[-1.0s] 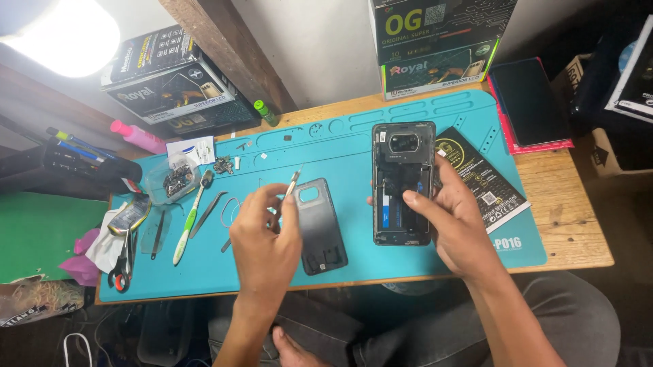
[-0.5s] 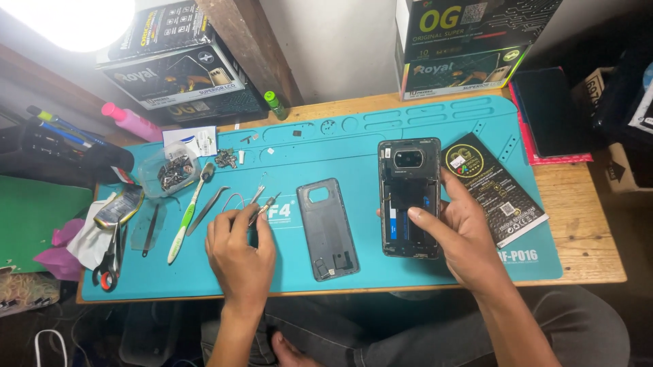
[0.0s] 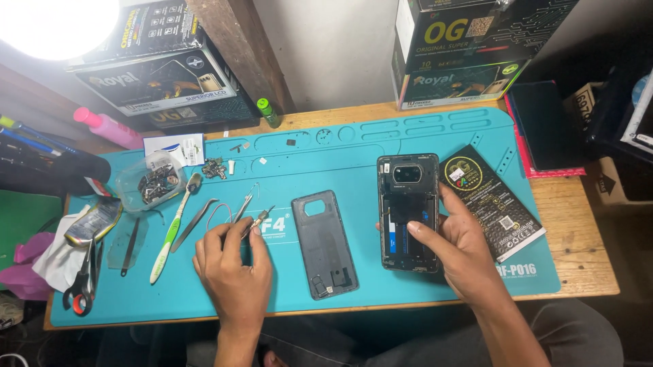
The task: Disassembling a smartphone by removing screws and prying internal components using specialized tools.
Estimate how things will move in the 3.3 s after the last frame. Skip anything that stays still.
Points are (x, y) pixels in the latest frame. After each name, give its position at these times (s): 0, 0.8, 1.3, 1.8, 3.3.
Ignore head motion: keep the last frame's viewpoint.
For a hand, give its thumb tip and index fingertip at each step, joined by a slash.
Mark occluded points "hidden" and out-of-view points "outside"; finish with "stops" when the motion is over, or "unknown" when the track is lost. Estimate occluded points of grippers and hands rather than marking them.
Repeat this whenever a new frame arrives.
black smartphone: (409, 212) (445, 216) (454, 206) (449, 200) (412, 205)
right hand: (410, 223)/(413, 174) (462, 208)/(426, 188) (492, 192)/(428, 179) (484, 192)/(425, 178) (438, 194)/(389, 184)

